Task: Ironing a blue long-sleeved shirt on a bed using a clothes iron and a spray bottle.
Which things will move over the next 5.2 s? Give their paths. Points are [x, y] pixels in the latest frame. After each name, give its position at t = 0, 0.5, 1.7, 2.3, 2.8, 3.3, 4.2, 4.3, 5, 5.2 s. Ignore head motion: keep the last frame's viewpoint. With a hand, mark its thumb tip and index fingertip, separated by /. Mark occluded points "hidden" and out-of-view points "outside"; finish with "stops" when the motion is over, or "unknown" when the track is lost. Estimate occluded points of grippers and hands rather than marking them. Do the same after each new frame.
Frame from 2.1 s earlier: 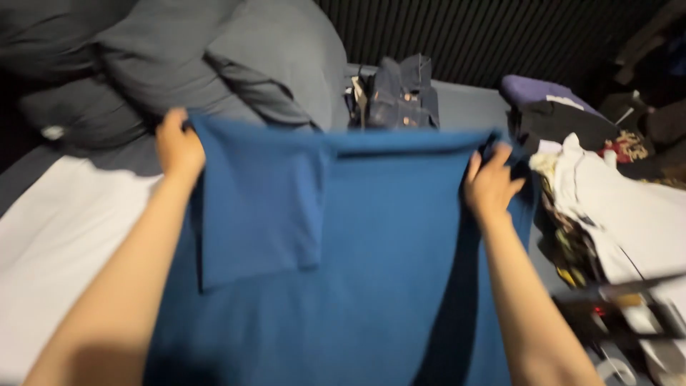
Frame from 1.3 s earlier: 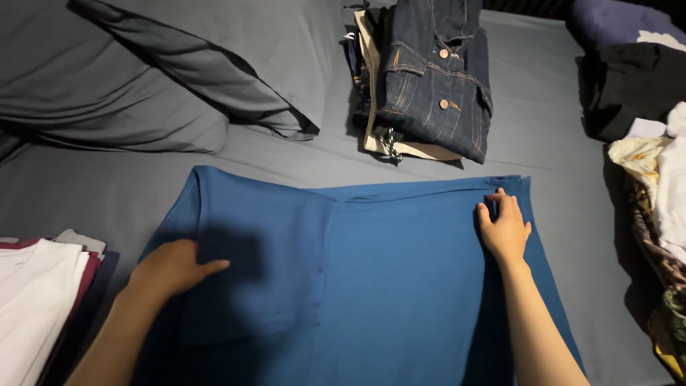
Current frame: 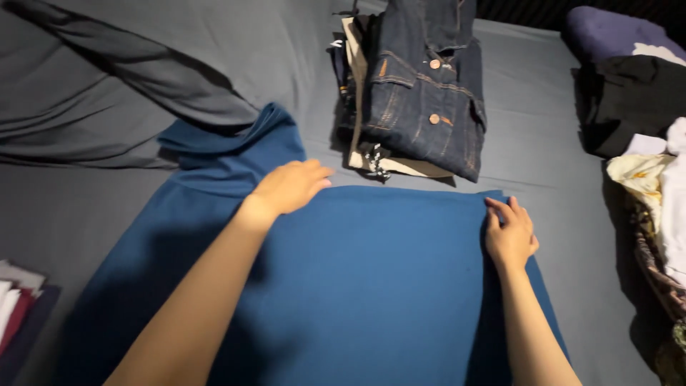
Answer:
blue shirt: [316, 295] [317, 300] outside outside outside outside outside outside outside outside
left hand: [320, 187]/[329, 173] [320, 197]/[309, 186] [106, 369]/[84, 333] outside outside outside outside outside outside outside
right hand: [493, 208]/[493, 198] [495, 207]/[512, 198] outside outside outside outside outside outside outside outside

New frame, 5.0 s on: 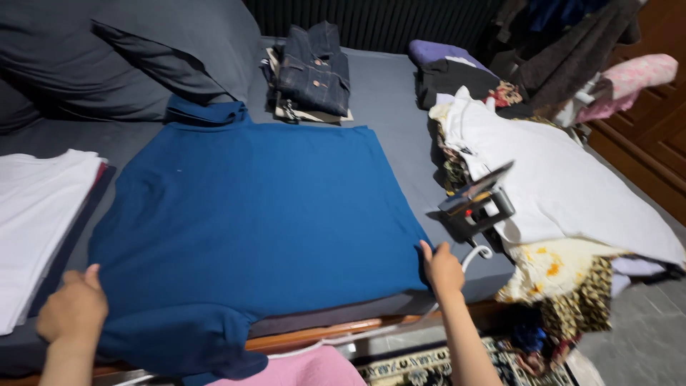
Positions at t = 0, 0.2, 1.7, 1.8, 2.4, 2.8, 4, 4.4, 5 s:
blue shirt: [263, 220] [261, 219] [262, 194] [262, 194] [255, 187] [252, 177] [255, 185] [261, 187] [259, 164]
left hand: [97, 270]/[78, 287] [95, 259]/[69, 276] [257, 127]/[259, 121] [257, 133]/[255, 128] [222, 157]/[212, 139] [205, 155]/[193, 136] [276, 139]/[270, 122] [204, 155]/[188, 139] [122, 215]/[101, 217]
right hand: [420, 247]/[439, 255] [418, 251]/[437, 244] [373, 138]/[381, 136] [372, 137]/[381, 137] [330, 157]/[337, 143] [237, 142]/[242, 130] [342, 140]/[354, 129] [337, 156]/[347, 145] [406, 213]/[424, 208]

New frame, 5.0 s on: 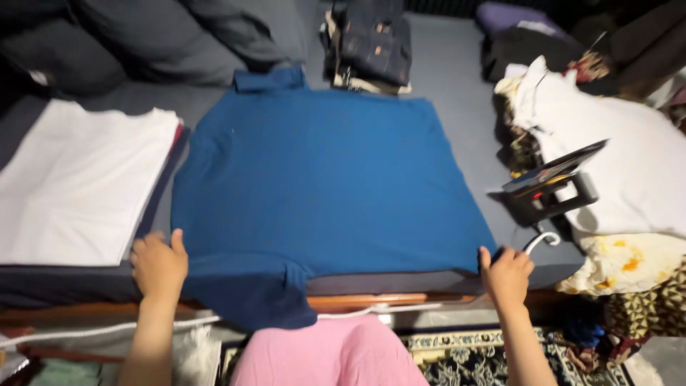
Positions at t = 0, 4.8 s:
right hand: [476, 250]/[497, 244] [502, 243]/[490, 248]

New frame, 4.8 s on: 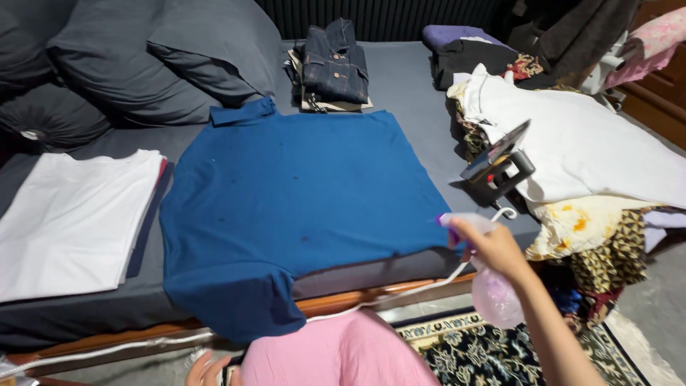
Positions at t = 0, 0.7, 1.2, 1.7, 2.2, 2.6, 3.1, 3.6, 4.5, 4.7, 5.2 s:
blue shirt: [295, 193] [300, 198] [307, 202] [309, 206] [297, 204] [292, 197] [302, 202] [298, 202] [293, 199] [289, 202] [277, 194]
clothes iron: [497, 169] [497, 169] [497, 169] [497, 169] [422, 194] [311, 238] [456, 225] [321, 254] [265, 243] [226, 234] [202, 233]
pink spray bottle with purple nozzle: [489, 277] outside outside hidden hidden hidden hidden hidden hidden hidden hidden
right hand: [462, 215]/[456, 221] [484, 384]/[498, 374] [452, 236]/[452, 255] [497, 195]/[521, 188] [414, 176]/[437, 168] [299, 231]/[322, 218] [442, 211]/[464, 205] [316, 252]/[334, 233] [254, 233]/[282, 220] [214, 225]/[243, 212] [189, 223]/[218, 209]

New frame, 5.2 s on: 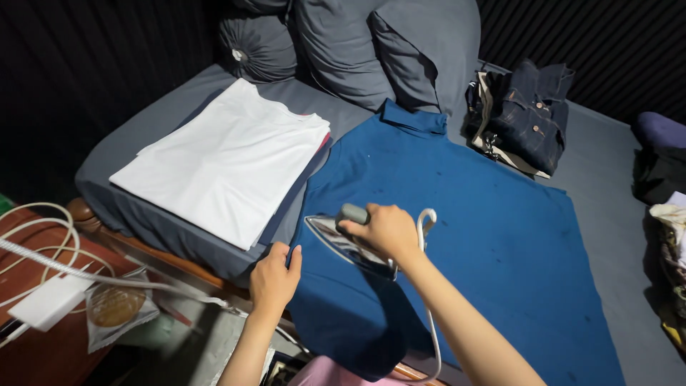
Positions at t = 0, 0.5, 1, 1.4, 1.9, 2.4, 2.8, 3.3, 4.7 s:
blue shirt: [445, 241] [449, 242] [454, 246] [457, 239] [483, 203] [454, 189] stops
clothes iron: [352, 239] [353, 259] [401, 274] [402, 241] [371, 189] [404, 182] [389, 166] [388, 165] [410, 151]
left hand: [298, 248]/[287, 257] [289, 242]/[283, 247] [333, 177]/[328, 175] [340, 179]/[333, 178] [339, 193]/[335, 184] [313, 266]/[313, 236] [318, 273]/[318, 243] [322, 268]/[323, 239] [318, 262]/[317, 230]
right hand: [343, 219]/[373, 217] [345, 241]/[375, 238] [403, 259]/[420, 270] [413, 224]/[408, 240] [368, 164]/[372, 179] [410, 156]/[414, 176] [391, 138]/[396, 158] [389, 141]/[396, 159] [410, 133]/[419, 150]

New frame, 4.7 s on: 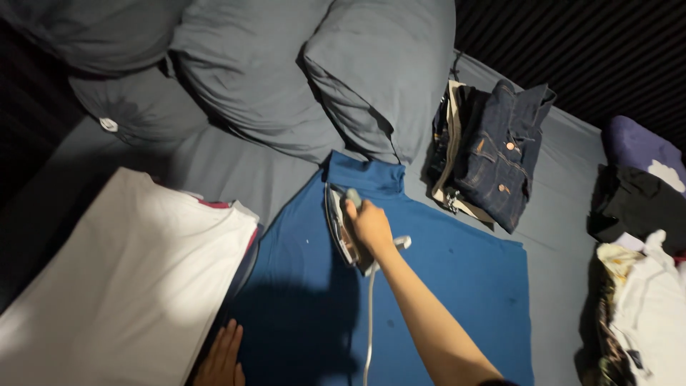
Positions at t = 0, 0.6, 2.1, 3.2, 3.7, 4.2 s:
blue shirt: [386, 306] [386, 306] [386, 306] [386, 306] [386, 306] [372, 318]
clothes iron: [350, 225] [369, 228] [402, 247] [370, 318] outside [405, 349]
left hand: [241, 362]/[239, 327] [238, 361]/[237, 326] [226, 353]/[226, 325] [234, 346]/[237, 315] [233, 351]/[234, 321] [202, 341]/[187, 343]
right hand: [350, 206]/[363, 219] [368, 207]/[380, 220] [410, 222]/[416, 238] [377, 313]/[389, 322] [491, 377]/outside [409, 343]/[420, 341]

